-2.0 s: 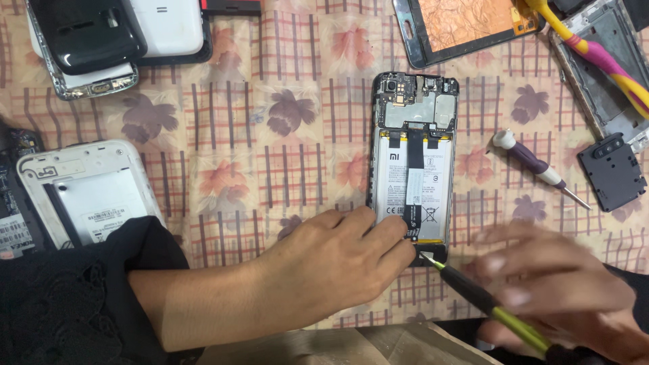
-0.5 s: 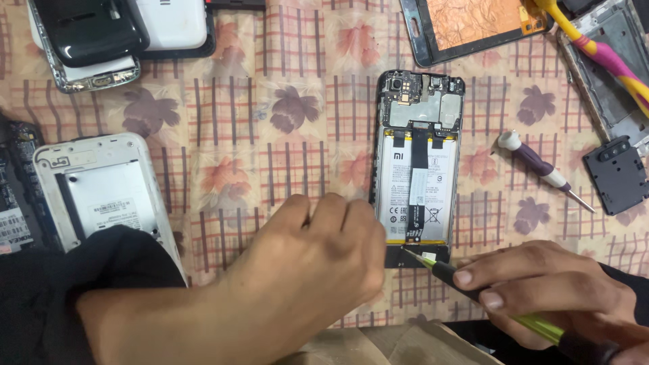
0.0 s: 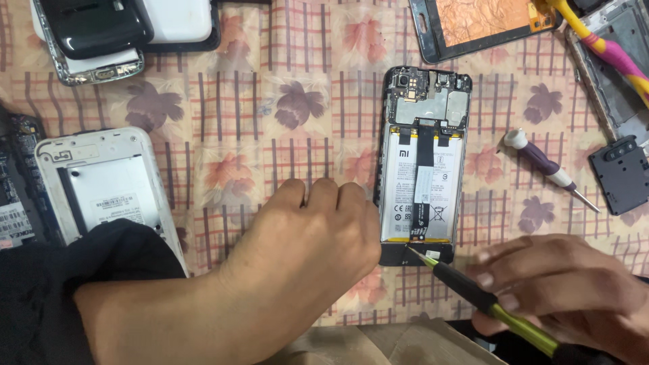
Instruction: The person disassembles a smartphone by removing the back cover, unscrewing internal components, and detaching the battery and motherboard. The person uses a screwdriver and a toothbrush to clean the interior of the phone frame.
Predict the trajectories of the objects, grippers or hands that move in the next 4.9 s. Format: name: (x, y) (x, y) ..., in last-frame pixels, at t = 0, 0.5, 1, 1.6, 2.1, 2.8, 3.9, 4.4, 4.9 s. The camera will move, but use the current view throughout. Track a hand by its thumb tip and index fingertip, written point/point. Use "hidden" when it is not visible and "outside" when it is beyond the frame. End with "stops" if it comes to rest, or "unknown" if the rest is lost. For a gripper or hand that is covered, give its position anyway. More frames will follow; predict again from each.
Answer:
black and green screwdriver: (492, 306) (482, 287) (491, 282) (480, 305) (487, 296) (488, 297) (484, 291) (487, 297) (490, 296)
left hand: (315, 243)/(319, 231) (327, 248)/(334, 229) (346, 284)/(346, 268) (368, 275)/(371, 248) (372, 285)/(361, 251) (362, 285)/(352, 256) (365, 282)/(362, 250) (359, 289)/(363, 253) (362, 284)/(361, 249)
right hand: (445, 327)/(495, 322) (562, 347)/(559, 330) (482, 338)/(618, 335) (472, 324)/(542, 325) (495, 329)/(533, 304) (511, 347)/(549, 321) (474, 297)/(512, 275) (538, 342)/(519, 299) (497, 323)/(521, 289)

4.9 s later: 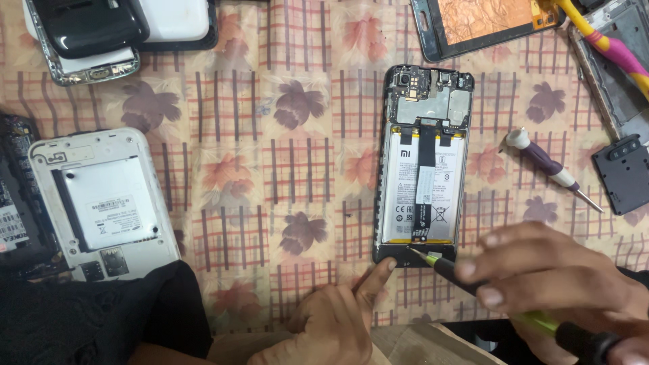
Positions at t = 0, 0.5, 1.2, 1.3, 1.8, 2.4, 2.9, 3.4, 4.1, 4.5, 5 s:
black and green screwdriver: (497, 301) (498, 300) (488, 301) (491, 309) (491, 308) (491, 306) (482, 321) (479, 325) (484, 316) stops
right hand: (504, 328)/(529, 294) (483, 318)/(511, 288) (477, 320)/(527, 306) (498, 324)/(524, 301) (503, 334)/(501, 305) (495, 327)/(502, 297) (500, 331)/(492, 312) (495, 334)/(510, 313) (516, 350)/(538, 317) (491, 342)/(531, 328) (537, 351)/(516, 327)

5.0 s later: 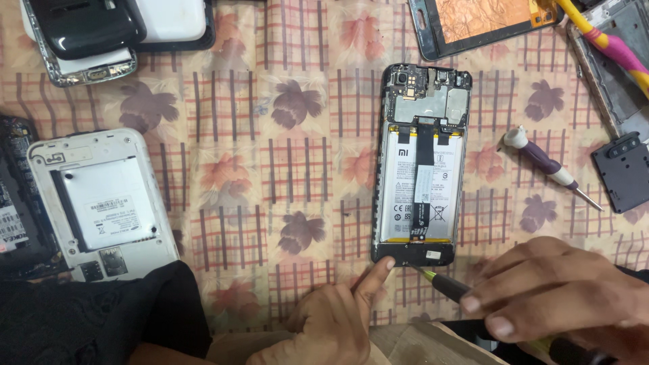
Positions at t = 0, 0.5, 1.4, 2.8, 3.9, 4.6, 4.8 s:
black and green screwdriver: (485, 312) (490, 313) (490, 316) hidden (466, 295) (474, 268) (448, 278)
small black plastic speaker cover: (413, 254) (413, 254) (413, 254) (421, 262) (415, 251) (390, 201) (369, 156)
left hand: (365, 287)/(358, 252) (363, 287)/(359, 250) (348, 278)/(361, 253) (371, 284)/(365, 270) (390, 262)/(392, 236) (377, 216)/(369, 195) (343, 170)/(321, 171)
right hand: (535, 349)/(514, 326) (534, 352)/(540, 323) (472, 342)/(541, 337) (432, 282)/(432, 240) (438, 271)/(451, 240) (443, 251)/(457, 225) (444, 259)/(433, 235)

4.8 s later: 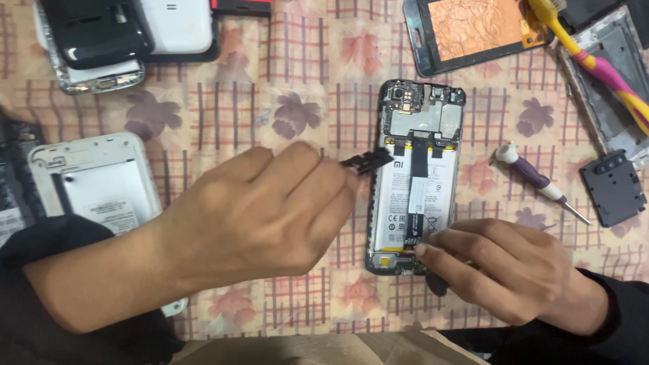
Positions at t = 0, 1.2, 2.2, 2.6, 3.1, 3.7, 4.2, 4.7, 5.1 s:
black and green screwdriver: (440, 282) (465, 268) (465, 270) (466, 268) (466, 270) (454, 275) (452, 297) (476, 304) (542, 276)
small black plastic speaker cover: (365, 162) (347, 153) (346, 152) (338, 144) (348, 142) (357, 143) (330, 148) stops
left hand: (339, 174)/(317, 176) (295, 174)/(312, 166) (312, 156)/(318, 142) (307, 145)/(301, 132) (288, 125)/(307, 122) (316, 126)/(312, 116) (345, 154)/(339, 152) (364, 267)/(344, 269) (303, 218)/(320, 191)
right hand: (437, 263)/(426, 239) (435, 262)/(418, 243) (437, 263)/(417, 241) (432, 262)/(417, 241) (436, 267)/(416, 245) (426, 278)/(409, 251) (426, 273)/(412, 256) (444, 263)/(452, 243) (604, 298)/(513, 234)

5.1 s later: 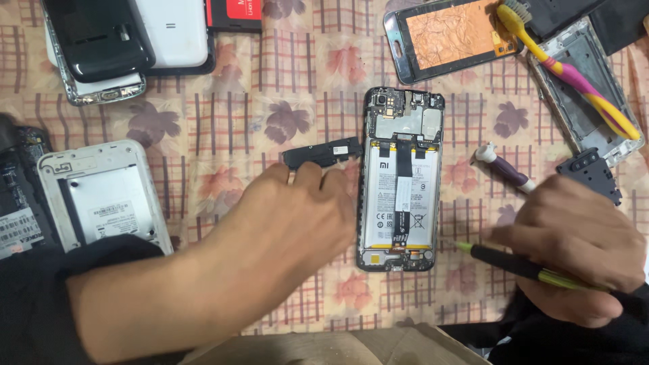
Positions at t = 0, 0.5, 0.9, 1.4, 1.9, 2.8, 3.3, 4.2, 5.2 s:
black and green screwdriver: (527, 269) (515, 210) (488, 168) (469, 163) (463, 169) (454, 169) (470, 142) (441, 159) (462, 140)
white Mi phone battery: (402, 198) (402, 198) (402, 198) (402, 198) (402, 198) (402, 198) (402, 198) (401, 200) (266, 58)
left hand: (296, 222)/(312, 195) (321, 177)/(357, 159) (371, 156)/(400, 137) (392, 150)/(433, 118) (389, 162)/(399, 136) (384, 154)/(384, 121) (380, 157)/(388, 93) (363, 193)/(389, 95) (281, 21)/outside
right hand: (584, 286)/(499, 231) (531, 287)/(491, 202) (473, 199)/(474, 162) (448, 169)/(464, 151) (440, 172)/(458, 158) (428, 161)/(454, 151) (459, 142)/(476, 123) (460, 151)/(443, 145) (439, 145)/(455, 118)

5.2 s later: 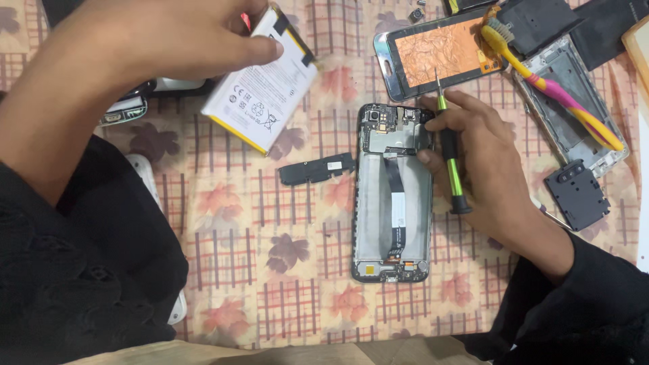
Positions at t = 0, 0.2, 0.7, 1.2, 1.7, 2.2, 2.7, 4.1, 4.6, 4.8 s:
black and green screwdriver: (449, 150) (454, 146) (455, 145) (462, 156) (509, 129) (501, 106) (494, 109) stops
white Mi phone battery: (262, 81) (267, 85) (263, 95) stops
phone motherboard: (396, 130) (396, 130) (403, 130) (408, 135) (397, 82) (330, 33) (318, 47) stops
yellow and pink toothbrush: (540, 83) (540, 83) (540, 83) (540, 83) (540, 83) (540, 83) (541, 73) (461, 122) (492, 128) (495, 140)
left hand: (275, 48)/(253, 23) (268, 59)/(238, 35) (363, 211)/(383, 93) (366, 205)/(393, 89) (357, 67)/(347, 67) (315, 18)/(292, 13) (338, 110)/(336, 91) (352, 284)/(382, 265) (348, 279)/(386, 264) (349, 286)/(380, 269)
right hand: (426, 155)/(438, 128) (424, 154)/(441, 119) (426, 161)/(446, 120) (424, 157)/(460, 128) (516, 118)/(507, 100) (539, 94)/(521, 83) (556, 94)/(567, 92) (499, 141)/(496, 129) (529, 140)/(526, 152) (537, 150)/(528, 145)

